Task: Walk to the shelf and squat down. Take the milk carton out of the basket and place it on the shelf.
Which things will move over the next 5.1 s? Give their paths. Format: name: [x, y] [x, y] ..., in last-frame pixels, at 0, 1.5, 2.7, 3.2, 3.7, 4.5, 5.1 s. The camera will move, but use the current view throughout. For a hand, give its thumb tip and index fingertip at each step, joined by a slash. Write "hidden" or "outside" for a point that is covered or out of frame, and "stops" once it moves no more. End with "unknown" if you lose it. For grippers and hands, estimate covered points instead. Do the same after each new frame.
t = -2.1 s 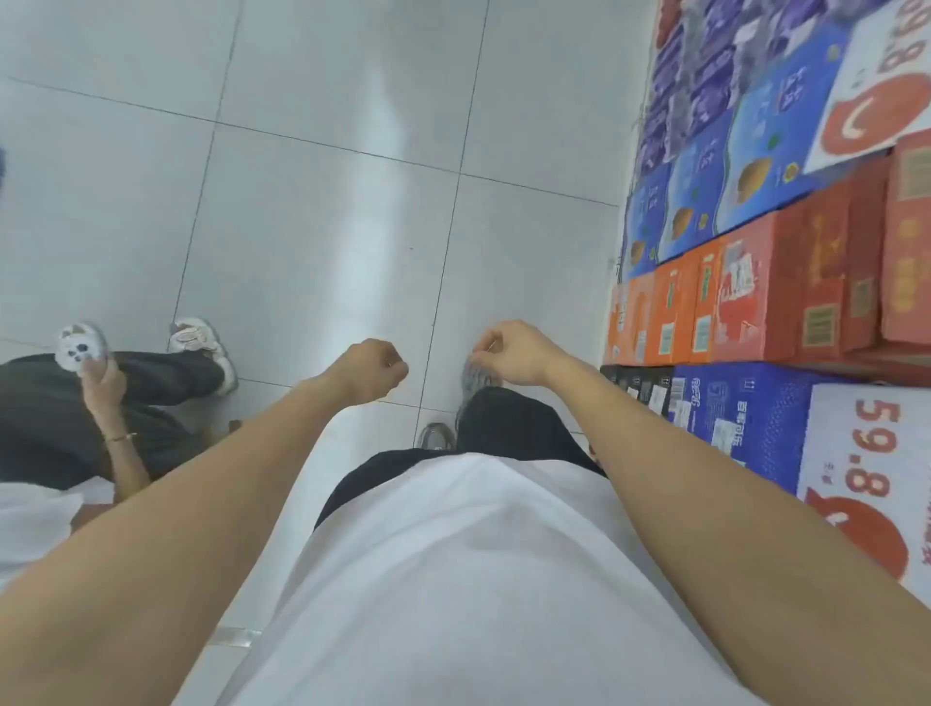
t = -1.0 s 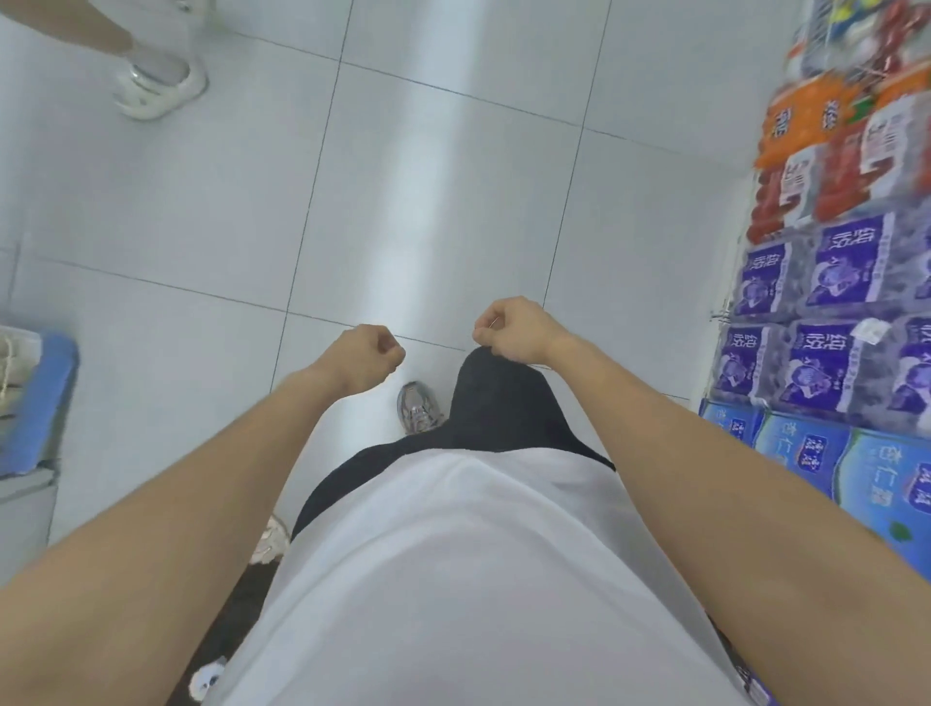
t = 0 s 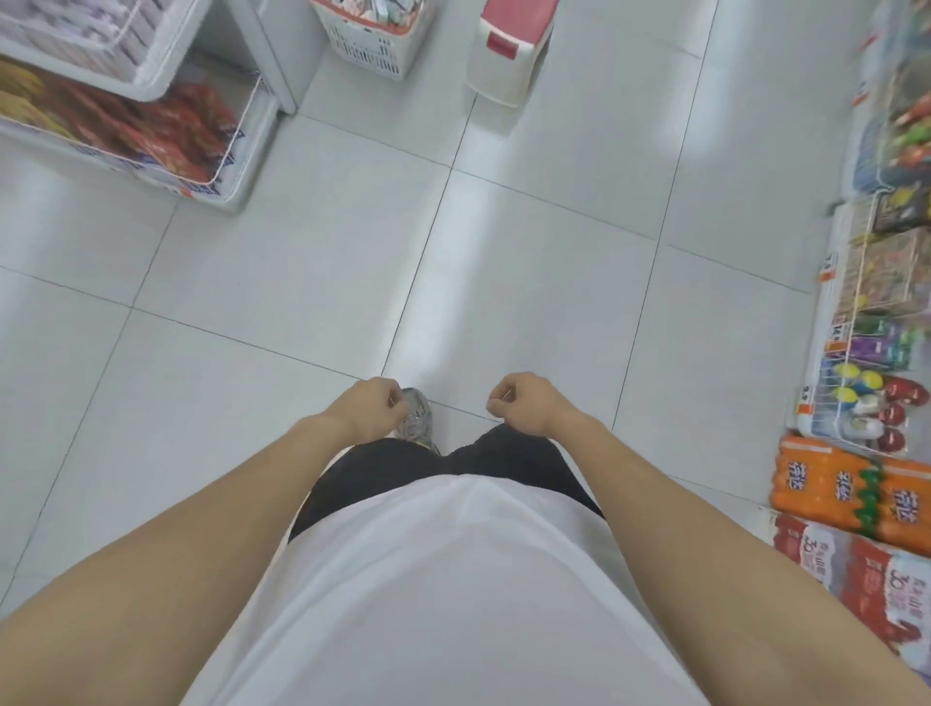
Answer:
left hand: [402, 404]/[398, 413] outside outside outside outside outside outside
right hand: [492, 402]/[492, 404] outside outside outside outside outside outside

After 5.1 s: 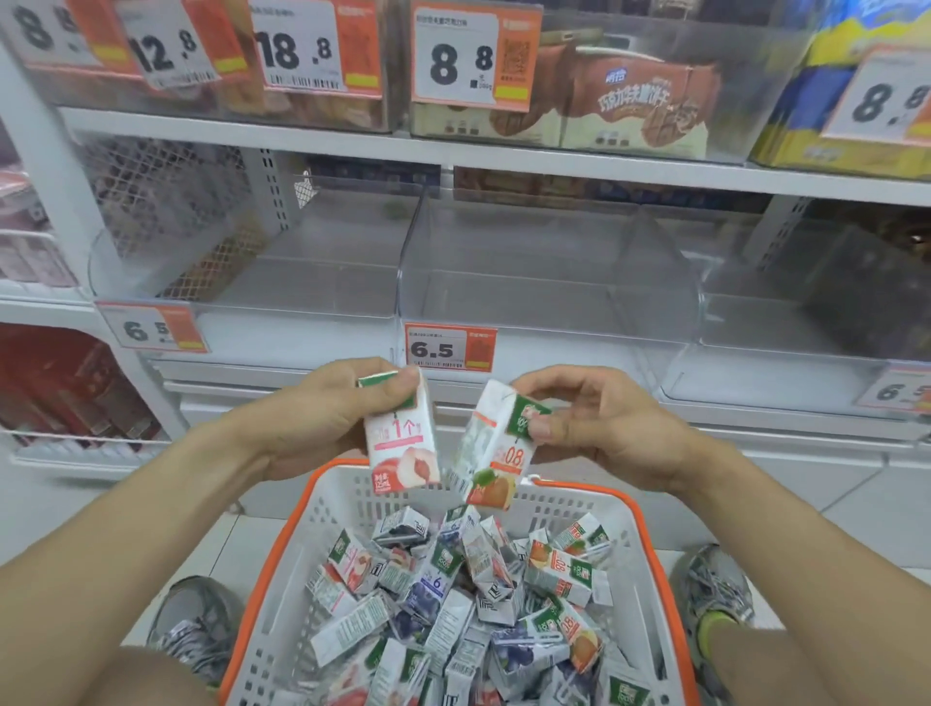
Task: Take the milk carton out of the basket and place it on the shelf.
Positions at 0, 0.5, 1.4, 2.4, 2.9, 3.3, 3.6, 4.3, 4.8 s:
pink peach drink carton: [400, 432] [384, 348] [389, 316] [261, 233] [239, 238] stops
orange drink carton: [500, 444] [483, 256] [442, 256] stops
pink peach drink carton: hidden hidden hidden hidden hidden hidden [449, 549] [473, 544] [483, 572]
left hand: [434, 371]/[421, 405] [374, 301]/[386, 305] [397, 285]/[402, 277] [243, 310]/[233, 305] [253, 320]/[233, 314] [250, 310]/[241, 286] [359, 404]/[352, 399] [371, 594]/[382, 579] [371, 593]/[360, 569]
right hand: [530, 435]/[510, 400] [491, 257]/[506, 237] [451, 256]/[449, 246] [263, 225]/[277, 206] [250, 244]/[248, 213] [263, 283]/[250, 271] [408, 466]/[411, 440] [472, 570]/[474, 527] [493, 594]/[484, 542]

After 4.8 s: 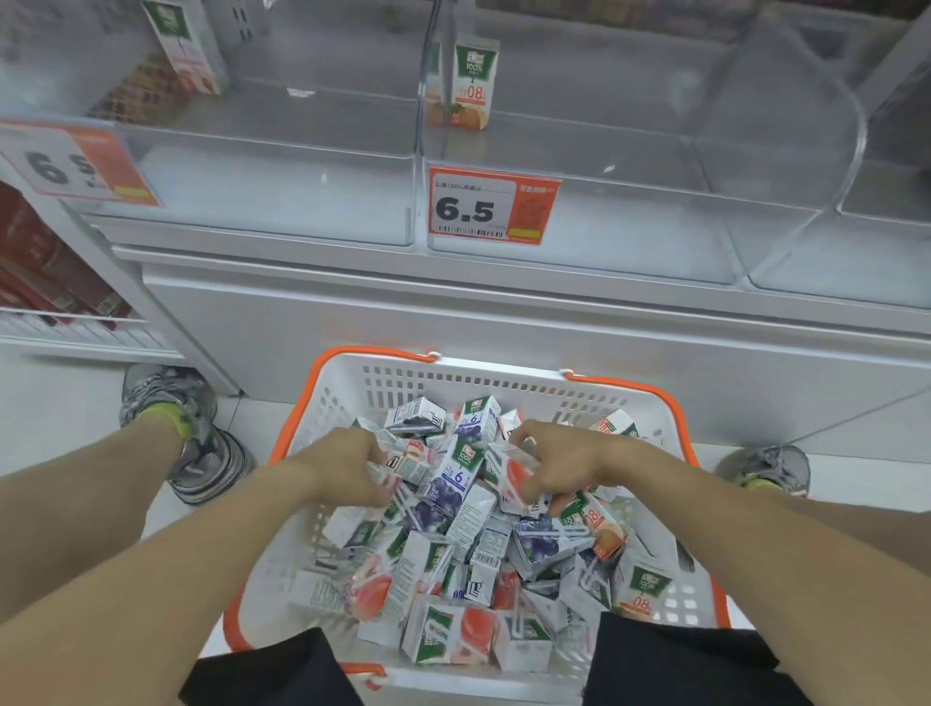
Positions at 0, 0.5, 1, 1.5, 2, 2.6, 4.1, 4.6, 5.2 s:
pink peach drink carton: [397, 459] [432, 424] [412, 412] [430, 423] [427, 426] [426, 388] outside [196, 42] [186, 52]
pink peach drink carton: [512, 473] [512, 390] [483, 384] [493, 385] [478, 394] [450, 432] outside [186, 67] [165, 75]
left hand: [391, 490]/[376, 464] [419, 418]/[438, 409] [410, 399]/[403, 402] [438, 437]/[440, 423] [433, 379]/[461, 391] [454, 400]/[464, 412] [208, 35]/outside [207, 95]/[176, 4] [156, 82]/[203, 36]
right hand: [523, 495]/[510, 440] [531, 424]/[521, 385] [498, 405]/[493, 373] [492, 430]/[483, 403] [466, 451]/[491, 399] [413, 471]/[456, 394] [371, 186]/[374, 60] [370, 172]/[387, 112] [369, 169]/[393, 129]

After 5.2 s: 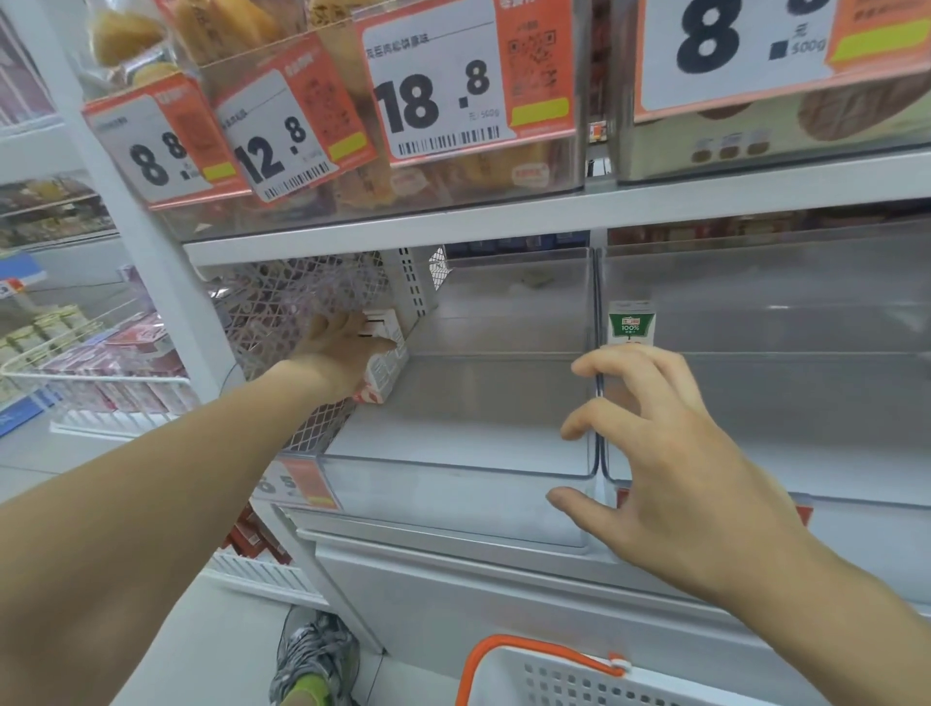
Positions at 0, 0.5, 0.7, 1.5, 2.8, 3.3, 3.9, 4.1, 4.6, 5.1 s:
left hand: [354, 378]/[392, 337] [358, 360]/[359, 336] [447, 527]/[455, 527] outside outside outside outside outside outside outside
right hand: [546, 498]/[569, 447] [563, 499]/[574, 447] [629, 512]/[632, 508] outside outside outside outside outside outside outside

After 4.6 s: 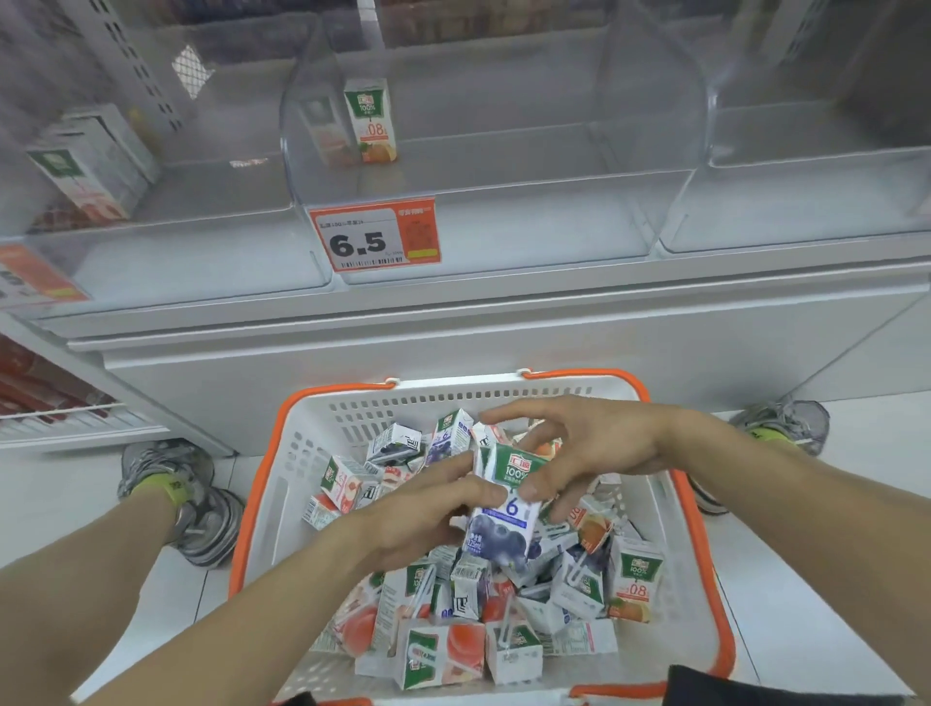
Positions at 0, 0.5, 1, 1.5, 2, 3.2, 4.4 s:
purple grape drink carton: [486, 451] [621, 364] [782, 261] outside hidden hidden hidden
purple grape drink carton: [505, 502] [583, 511] [798, 300] [913, 52] [663, 62] hidden hidden
left hand: [504, 496]/[516, 469] [608, 497]/[579, 483] [739, 174]/[731, 60] [734, 181]/[727, 40] [742, 178]/[746, 31] [694, 164]/[698, 85] [459, 512]/[438, 480]
right hand: [527, 499]/[478, 419] [619, 528]/[573, 467] [798, 348]/[788, 290] [857, 124]/outside [654, 103]/outside [780, 137]/[780, 151] [565, 495]/[563, 460]

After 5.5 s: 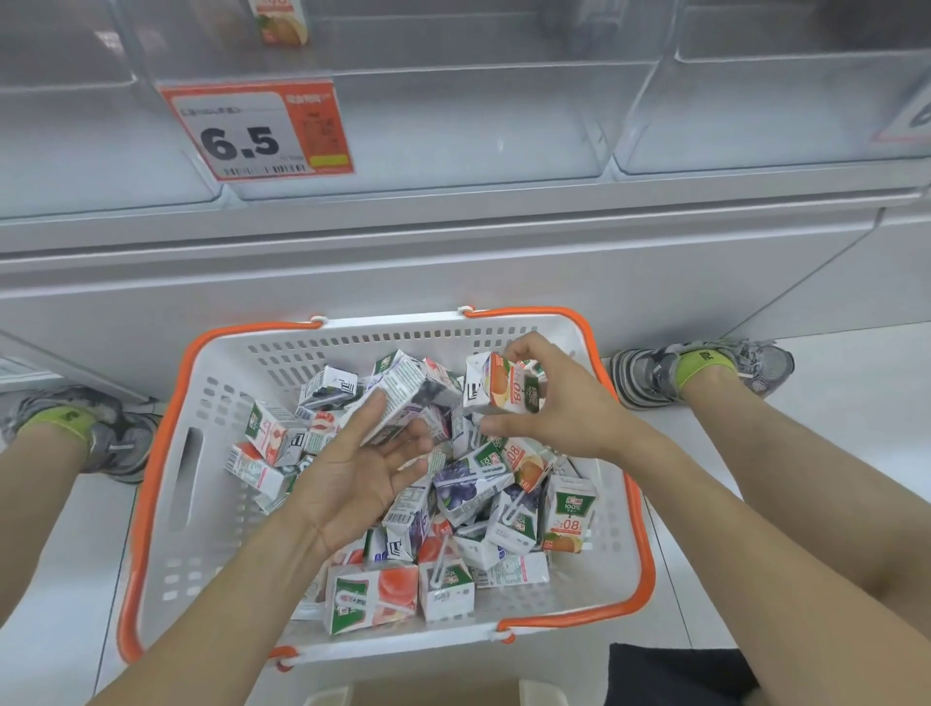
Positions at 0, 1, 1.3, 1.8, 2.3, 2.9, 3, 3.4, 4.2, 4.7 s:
orange drink carton: [505, 384] outside outside outside outside outside outside outside hidden hidden
purple grape drink carton: [383, 397] [39, 133] outside [46, 91] [465, 76] outside outside outside hidden hidden
left hand: [393, 392]/[414, 400] outside/[25, 110] outside [82, 126]/outside [537, 133]/[468, 28] [567, 155]/[591, 76] [545, 149]/[586, 74] [557, 142]/[592, 61] [439, 542]/[418, 472] [455, 489]/[426, 433]
right hand: [473, 427]/[497, 367] outside outside [223, 2]/outside [485, 145]/[495, 50] [668, 5]/outside [641, 14]/outside outside [504, 492]/[484, 449] [543, 463]/[530, 435]

